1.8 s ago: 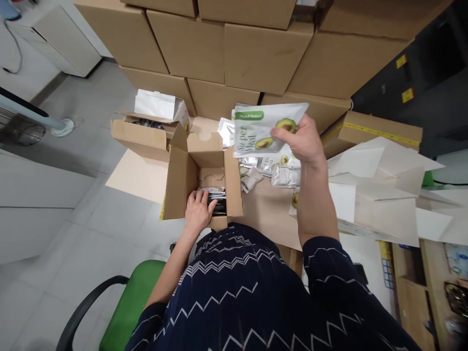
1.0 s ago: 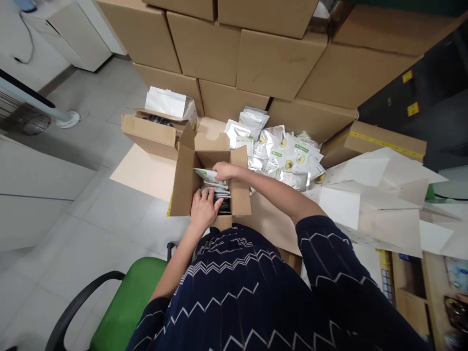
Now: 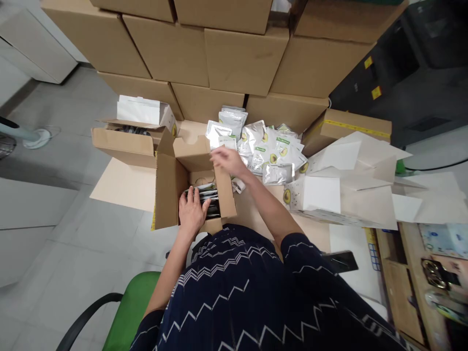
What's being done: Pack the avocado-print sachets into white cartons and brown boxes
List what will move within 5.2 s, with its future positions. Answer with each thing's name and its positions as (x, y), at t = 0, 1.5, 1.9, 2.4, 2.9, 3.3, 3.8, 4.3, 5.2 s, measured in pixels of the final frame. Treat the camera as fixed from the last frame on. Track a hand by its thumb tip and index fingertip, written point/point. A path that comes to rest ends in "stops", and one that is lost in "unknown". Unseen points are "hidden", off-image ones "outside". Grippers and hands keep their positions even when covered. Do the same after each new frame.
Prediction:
avocado-print sachet: (277, 174) (267, 147) (193, 162) (198, 184) (206, 189) hidden hidden hidden hidden
avocado-print sachet: (263, 157) (263, 157) (263, 157) (263, 157) (263, 157) (263, 157) (263, 160) (264, 160) (195, 172)
right hand: (215, 157)/(209, 154) (285, 148)/(283, 142) (204, 157)/(191, 153) (203, 184)/(200, 183) (202, 189)/(203, 189) (209, 159)/(204, 160) (259, 164)/(270, 148) (262, 163)/(272, 148) (198, 167)/(196, 169)

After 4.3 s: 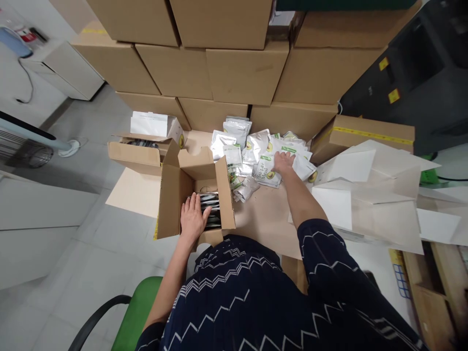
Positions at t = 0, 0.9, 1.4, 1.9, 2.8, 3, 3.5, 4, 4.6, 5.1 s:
avocado-print sachet: (268, 169) (196, 184) (207, 196) hidden hidden hidden hidden hidden hidden hidden
avocado-print sachet: (298, 164) (298, 164) (298, 164) (292, 161) (283, 156) (229, 131) (204, 187) (207, 186) hidden hidden
right hand: (267, 172)/(277, 156) (199, 178)/(198, 180) (205, 195)/(206, 195) unknown

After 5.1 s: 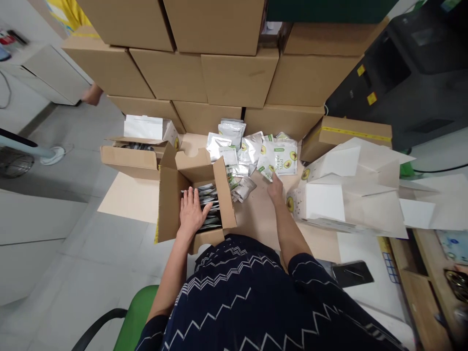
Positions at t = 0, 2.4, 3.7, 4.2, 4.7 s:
avocado-print sachet: (286, 157) (286, 157) (286, 157) (283, 162) (276, 169)
left hand: (210, 202)/(196, 189) (210, 202)/(196, 190) (197, 187)/(198, 187) (195, 193)/(199, 190) (196, 193)/(200, 189)

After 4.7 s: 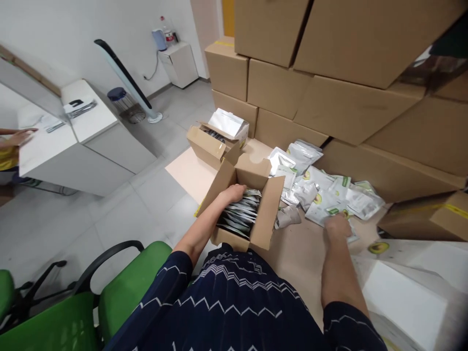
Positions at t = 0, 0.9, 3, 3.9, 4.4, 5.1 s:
avocado-print sachet: (338, 216) (237, 179) hidden hidden hidden hidden
avocado-print sachet: (320, 207) (320, 207) (337, 215) (273, 191) (245, 181) hidden
right hand: (335, 215)/(337, 210) (255, 175)/(255, 173) (332, 221)/(332, 218) unknown

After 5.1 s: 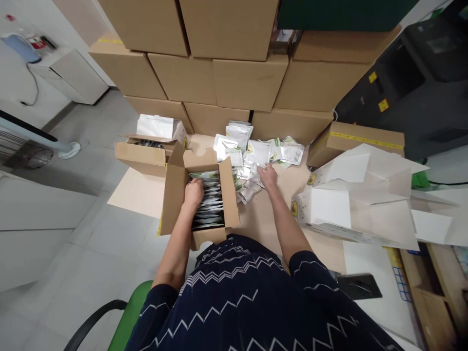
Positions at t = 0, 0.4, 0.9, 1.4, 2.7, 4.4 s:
avocado-print sachet: (260, 176) (263, 181) (264, 157) (184, 166) (204, 181) hidden
right hand: (259, 168)/(264, 164) (248, 180)/(259, 173) (277, 158)/(273, 157) (201, 158)/(198, 158) (201, 178)/(203, 175) unknown

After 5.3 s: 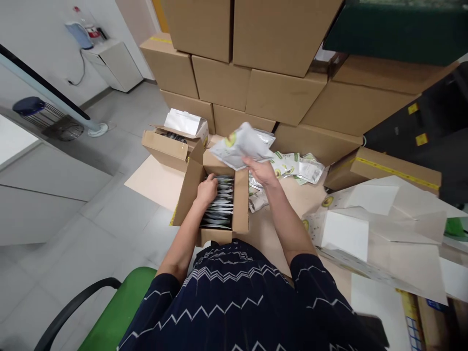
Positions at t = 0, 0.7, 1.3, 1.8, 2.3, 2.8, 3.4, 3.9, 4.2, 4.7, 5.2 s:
brown cardboard box: (214, 198) (214, 198) (214, 198) (214, 198) (214, 198) (215, 200) (212, 197) (207, 200) (211, 197) (197, 192) (199, 191)
avocado-print sachet: (240, 147) (215, 173) (215, 174) (214, 177) (217, 178) (221, 177) hidden hidden hidden hidden hidden
left hand: (216, 184)/(218, 185) (216, 185)/(218, 186) (215, 187)/(219, 186) (214, 189)/(218, 187) (215, 188)/(219, 186) (236, 226)/(228, 212) (208, 220)/(208, 219) (166, 227)/(171, 223) (203, 238)/(204, 220) (175, 213)/(176, 210) (182, 201)/(157, 183)
right hand: (241, 156)/(241, 147) (219, 175)/(219, 171) (224, 177)/(221, 177) (220, 178)/(219, 178) (224, 175)/(224, 176) (231, 160)/(237, 154) (244, 174)/(244, 176) (238, 184)/(235, 185) (241, 183)/(236, 182) (236, 190)/(234, 195) (222, 188)/(229, 160)

